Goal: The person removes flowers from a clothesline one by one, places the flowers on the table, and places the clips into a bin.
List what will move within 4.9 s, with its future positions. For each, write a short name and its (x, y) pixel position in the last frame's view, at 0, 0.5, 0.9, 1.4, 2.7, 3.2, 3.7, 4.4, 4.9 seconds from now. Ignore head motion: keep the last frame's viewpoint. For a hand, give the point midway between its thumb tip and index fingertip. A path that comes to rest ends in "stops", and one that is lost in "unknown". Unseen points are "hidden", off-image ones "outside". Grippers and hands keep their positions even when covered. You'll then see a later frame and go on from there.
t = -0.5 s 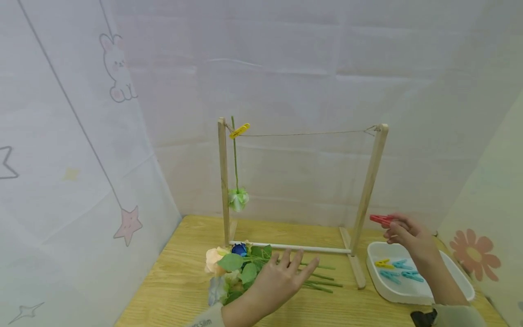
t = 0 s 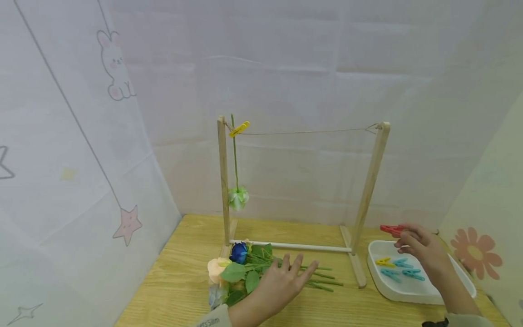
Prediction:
peach rose: (235, 272) (237, 272) (238, 274) (238, 275) (242, 275) (243, 278) stops
red clothespin: (392, 230) (401, 239) (406, 248) (412, 260) (419, 272) (416, 278) stops
left hand: (300, 270) (299, 271) (300, 275) (298, 277) (297, 283) (297, 285) (295, 283) (291, 263) (275, 227)
right hand: (393, 231) (402, 241) (407, 249) (412, 260) (419, 270) (415, 278) unknown

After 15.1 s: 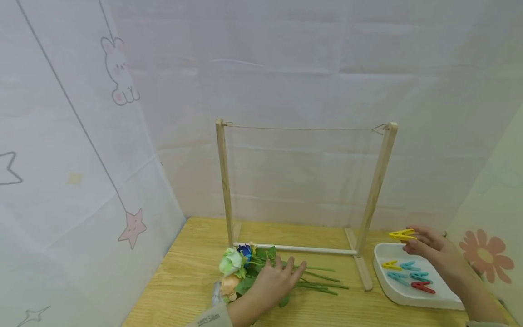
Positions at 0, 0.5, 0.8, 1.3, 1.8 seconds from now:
yellow clothespin: (402, 234) (416, 246) (423, 252) (427, 258) hidden
left hand: (290, 270) (291, 275) (293, 278) (292, 282) unknown
right hand: (401, 236) (414, 247) (420, 253) (422, 257) unknown

